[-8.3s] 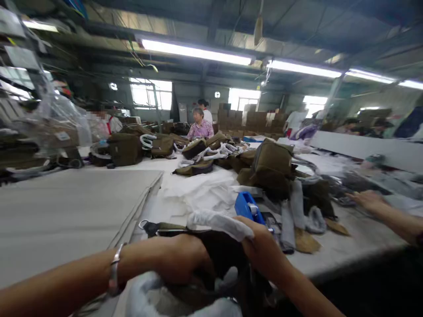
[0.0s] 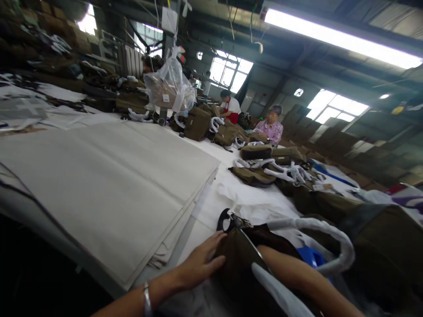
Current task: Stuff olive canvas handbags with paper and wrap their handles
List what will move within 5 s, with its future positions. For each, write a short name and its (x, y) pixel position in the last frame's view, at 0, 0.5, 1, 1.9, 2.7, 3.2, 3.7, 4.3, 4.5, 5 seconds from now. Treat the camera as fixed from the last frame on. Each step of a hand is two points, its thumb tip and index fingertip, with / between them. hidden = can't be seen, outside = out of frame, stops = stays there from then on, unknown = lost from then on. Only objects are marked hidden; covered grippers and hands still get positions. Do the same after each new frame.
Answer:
olive canvas handbag with white-wrapped handles: (258, 269) (266, 258) stops
beige stuffing paper sheet: (112, 185) (112, 185) (134, 184) (153, 185) (159, 195) (166, 194) (151, 192) (149, 191) (151, 190) (152, 190)
left hand: (225, 256)/(227, 236) (139, 247)/(143, 227) (147, 240)/(149, 240) (153, 233)/(147, 236) (133, 278)/(134, 269) (137, 271)/(130, 275) (131, 250)/(126, 254) (134, 242)/(134, 236) (158, 254)/(156, 232) (143, 240)/(145, 242)

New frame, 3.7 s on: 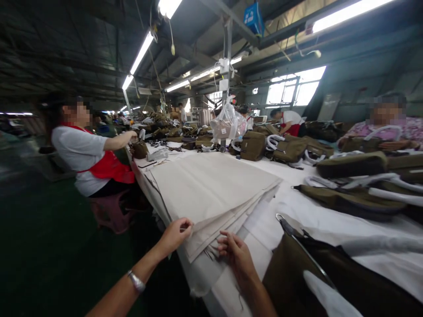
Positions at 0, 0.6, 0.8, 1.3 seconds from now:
left hand: (195, 227)/(193, 230) (196, 219)/(198, 219) (212, 240)/(212, 223) (203, 224)/(204, 228)

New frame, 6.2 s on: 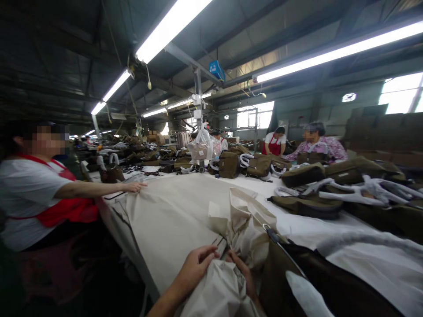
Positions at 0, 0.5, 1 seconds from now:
left hand: (215, 254)/(219, 249) (203, 256)/(208, 253) (202, 248)/(199, 246)

